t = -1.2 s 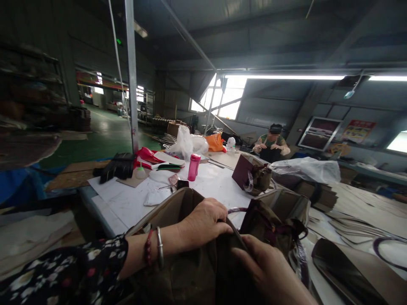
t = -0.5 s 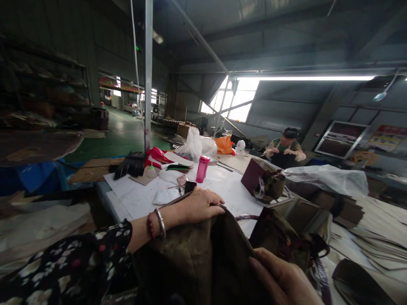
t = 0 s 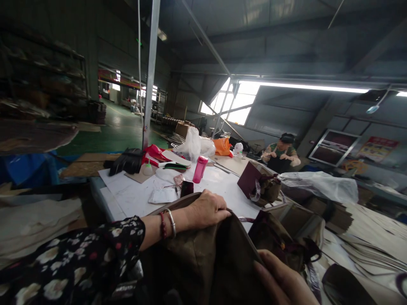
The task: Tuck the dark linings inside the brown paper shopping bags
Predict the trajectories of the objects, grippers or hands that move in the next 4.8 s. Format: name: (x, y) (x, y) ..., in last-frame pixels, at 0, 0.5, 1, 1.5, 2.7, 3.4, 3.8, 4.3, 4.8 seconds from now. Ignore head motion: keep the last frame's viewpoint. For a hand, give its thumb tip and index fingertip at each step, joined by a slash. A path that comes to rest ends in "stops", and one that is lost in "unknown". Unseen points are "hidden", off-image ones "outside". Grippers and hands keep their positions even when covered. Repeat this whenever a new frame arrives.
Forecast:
brown paper shopping bag with dark lining: (207, 258) (228, 273) (228, 267) (230, 262) (219, 294) (216, 279) (219, 278) (224, 278) (228, 279)
left hand: (230, 214)/(224, 216) (249, 222)/(240, 224) (250, 224)/(241, 223) (248, 222)/(240, 221) (170, 253)/(182, 231) (177, 245)/(190, 235) (182, 242)/(189, 239) (183, 244)/(189, 244) (187, 243)/(187, 248)
right hand: (255, 263)/(248, 264) (265, 255)/(261, 262) (259, 240)/(258, 248) (256, 232)/(252, 235) (267, 277)/(266, 250) (208, 237)/(208, 248) (209, 233)/(207, 242) (208, 233)/(205, 242) (209, 231)/(210, 240)

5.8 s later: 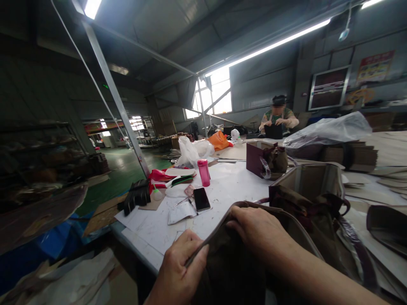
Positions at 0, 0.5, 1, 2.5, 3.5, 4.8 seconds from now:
brown paper shopping bag with dark lining: (248, 263) (248, 261) (248, 264) (240, 254) (246, 251) (252, 253)
left hand: (207, 246)/(206, 265) (209, 247)/(208, 267) (210, 248)/(208, 267) (228, 231)/(229, 241) (252, 214)/(261, 217) (245, 204)/(253, 210)
right hand: (232, 222)/(232, 223) (231, 218)/(234, 220) (231, 219)/(230, 217) (248, 206)/(247, 211) (259, 209)/(261, 208) (293, 229)/(291, 238)

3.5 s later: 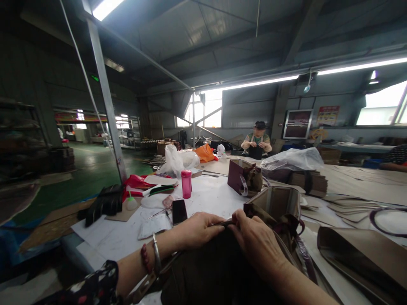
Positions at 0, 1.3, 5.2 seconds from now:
left hand: (225, 230)/(233, 233) (221, 219)/(227, 225) unknown
right hand: (233, 225)/(234, 224) (258, 245)/(257, 254) unknown

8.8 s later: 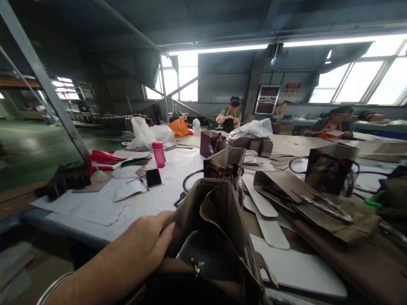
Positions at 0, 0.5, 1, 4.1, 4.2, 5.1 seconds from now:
brown paper shopping bag with dark lining: (207, 246) (208, 254) (209, 252) hidden (230, 233) (231, 244)
left hand: (176, 223)/(179, 232) (177, 233)/(180, 232) (169, 245)/(171, 207) unknown

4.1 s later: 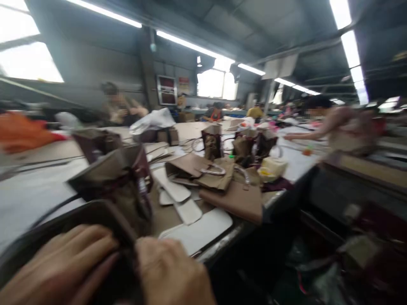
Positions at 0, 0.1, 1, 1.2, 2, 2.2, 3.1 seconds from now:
brown paper shopping bag with dark lining: hidden (93, 290) (111, 294) (113, 292) (121, 278) (126, 271) (122, 269)

